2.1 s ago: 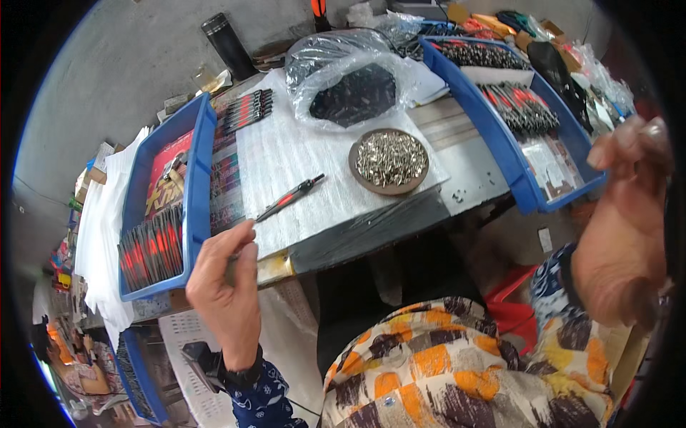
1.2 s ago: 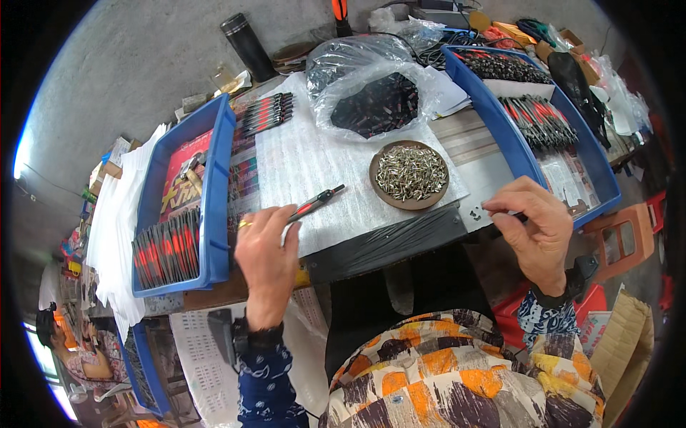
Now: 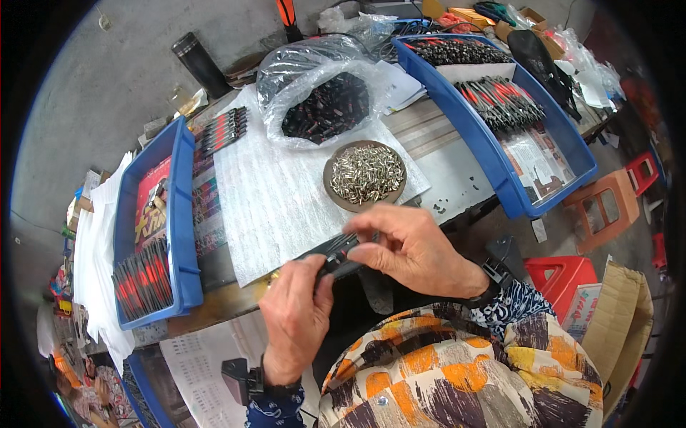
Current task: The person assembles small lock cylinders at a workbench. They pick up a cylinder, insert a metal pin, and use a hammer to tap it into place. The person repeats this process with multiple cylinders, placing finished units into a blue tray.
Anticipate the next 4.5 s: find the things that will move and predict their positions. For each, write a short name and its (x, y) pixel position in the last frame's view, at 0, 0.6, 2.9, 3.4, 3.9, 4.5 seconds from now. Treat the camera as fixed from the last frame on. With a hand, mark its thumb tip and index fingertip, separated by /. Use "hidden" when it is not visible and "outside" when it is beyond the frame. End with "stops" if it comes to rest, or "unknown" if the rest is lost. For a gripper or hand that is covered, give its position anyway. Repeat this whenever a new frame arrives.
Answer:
black and red drawing compass: (324, 267) (349, 290) (295, 296) (291, 272) (279, 283) (284, 293)
left hand: (325, 276)/(320, 261) (350, 295)/(348, 278) (304, 294)/(294, 279) (304, 274)/(291, 257) (289, 285)/(276, 271) (288, 294)/(275, 280)
right hand: (351, 256)/(348, 229) (354, 273)/(367, 283) unknown

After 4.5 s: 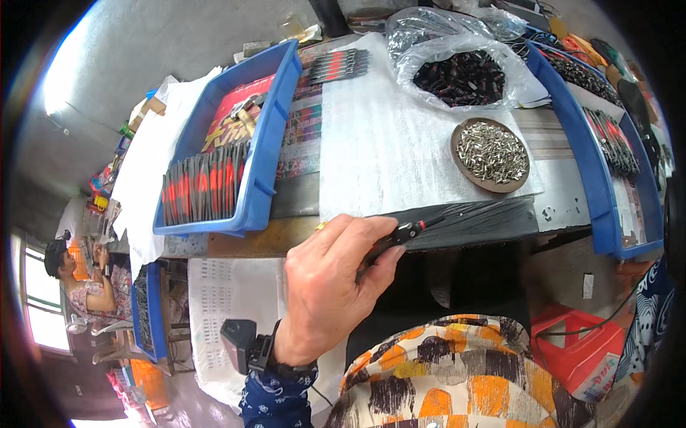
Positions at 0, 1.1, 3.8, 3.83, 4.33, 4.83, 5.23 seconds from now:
black and red drawing compass: (384, 243) (338, 103) hidden hidden hidden hidden hidden
gray and red compass leg: hidden hidden hidden hidden (286, 189) (337, 213) (357, 229)
left hand: (388, 245)/(385, 223) (336, 113)/(337, 100) (194, 164)/(183, 151) (192, 164)/(180, 150) (286, 200)/(283, 188) (338, 220)/(338, 202) (352, 228)/(353, 218)
right hand: (582, 300)/(580, 248) (638, 237)/(631, 201) (612, 144)/(614, 142) (610, 142)/(613, 139) (603, 137)/(607, 136) (604, 128)/(606, 124) (603, 126)/(604, 122)

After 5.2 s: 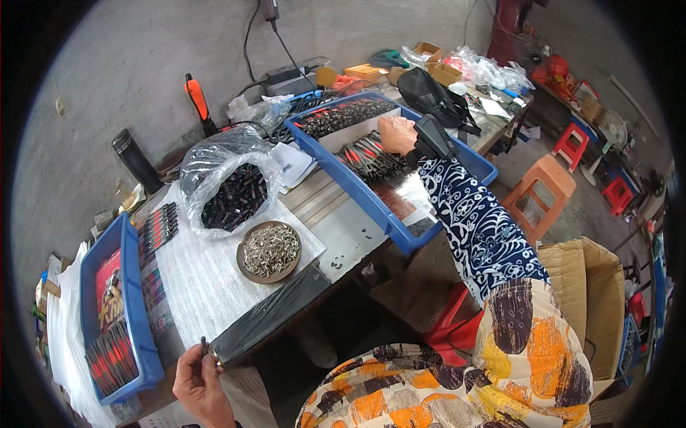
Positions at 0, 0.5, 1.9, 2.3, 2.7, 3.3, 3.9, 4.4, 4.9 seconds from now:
gray and red compass leg: (208, 352) (233, 363) (262, 361) (263, 360) (264, 360) (256, 356) (206, 333) (180, 319) (185, 317)
gray and red compass leg: hidden (359, 125) (268, 358) (270, 359) (271, 359) (263, 352) (210, 330) (184, 315) (190, 312)
left hand: (204, 353)/(202, 346) (227, 356)/(224, 345) (259, 364)/(257, 350) (261, 362)/(261, 353) (261, 362)/(260, 352) (252, 354)/(249, 345) (197, 329)/(198, 319) (167, 310)/(170, 302) (174, 310)/(177, 302)
right hand: (383, 138)/(384, 135) (368, 136)/(364, 131) (272, 369)/(246, 343) (273, 370)/(247, 341) (274, 370)/(248, 345) (263, 359)/(239, 335) (206, 341)/(180, 307) (178, 325)/(156, 294) (184, 321)/(163, 289)

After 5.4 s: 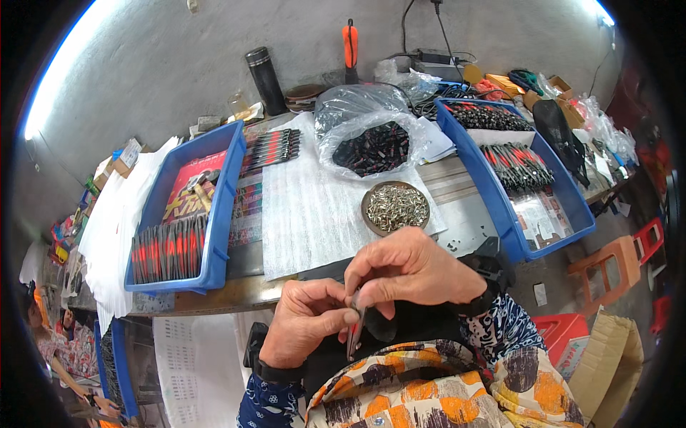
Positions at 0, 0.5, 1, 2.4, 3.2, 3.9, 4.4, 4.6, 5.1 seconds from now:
gray and red compass leg: (352, 324) (365, 294) (368, 312) (335, 290) (319, 286) (341, 308) (357, 321) (358, 324) (360, 338)
gray and red compass leg: (358, 325) (370, 294) (373, 313) (337, 294) (321, 290) (343, 312) (359, 325) (360, 327) (362, 340)
black plastic compass head: hidden hidden hidden hidden hidden (391, 267) (389, 298) (386, 304) (383, 323)
left hand: (355, 314)/(357, 305) (369, 293)/(365, 281) (360, 313)/(373, 309) (349, 289)/(344, 276) (333, 285)/(328, 273) (352, 311)/(348, 296) (368, 323)/(364, 310) (369, 322)/(368, 311) (371, 335)/(372, 322)
right hand: (355, 299)/(350, 293) (368, 278)/(363, 270) (380, 308)/(365, 295) (382, 208)/(383, 203) (382, 169)/(382, 165) (400, 260)/(394, 253) (401, 291)/(394, 283) (399, 296)/(390, 289) (389, 325)/(381, 313)

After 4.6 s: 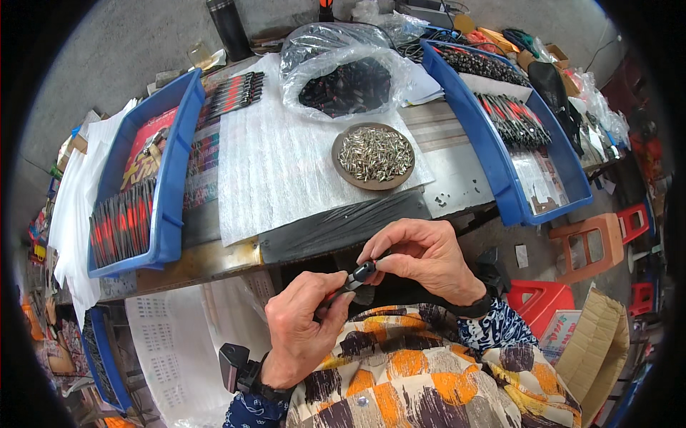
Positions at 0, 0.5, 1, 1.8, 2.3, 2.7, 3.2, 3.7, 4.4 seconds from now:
gray and red compass leg: (331, 295) (335, 310) (336, 321) (343, 324) (341, 312) (312, 289) (310, 286) (321, 291) hidden
gray and red compass leg: (334, 300) (338, 313) (339, 324) (346, 326) (344, 314) (315, 292) (313, 289) (325, 294) hidden
black plastic compass head: (364, 272) (362, 293) (359, 308) (362, 312) (360, 300) (332, 274) (331, 271) (340, 277) (350, 294)
small silver pin: hidden hidden hidden hidden hidden hidden (391, 183) (374, 244) (349, 288)
left hand: (344, 293)/(343, 279) (348, 306)/(348, 293) (352, 317)/(348, 303) (354, 321)/(351, 309) (347, 308)/(349, 294) (325, 284)/(320, 270) (324, 281)/(318, 267) (332, 291)/(327, 275) (347, 303)/(344, 286)
right hand: (380, 262)/(369, 253) (369, 295)/(359, 281) (364, 314)/(361, 296) (369, 318)/(366, 304) (373, 303)/(369, 285) (399, 198)/(396, 175) (400, 192)/(397, 180) (380, 247)/(384, 236) (358, 289)/(357, 277)

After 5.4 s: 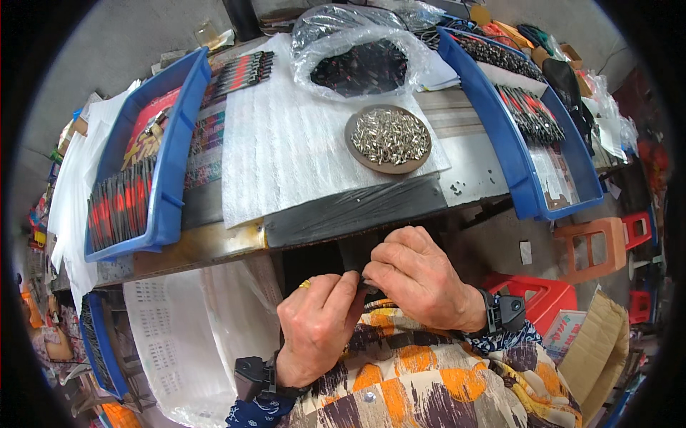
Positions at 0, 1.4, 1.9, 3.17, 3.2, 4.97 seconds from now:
black plastic compass head: (362, 285) (363, 274) (363, 272) (340, 243) (340, 242) (358, 267)
small silver pin: hidden hidden hidden (397, 165) (397, 165) (363, 271)
left hand: (352, 290)/(352, 276) (351, 284)/(353, 268) (350, 285)/(351, 267) (334, 259)/(329, 241) (333, 259)/(328, 241) (349, 279)/(349, 261)
right hand: (379, 286)/(373, 266) (361, 269)/(360, 271) (364, 270)/(360, 273) (404, 183)/(407, 164) (404, 183)/(408, 164) (368, 270)/(373, 259)

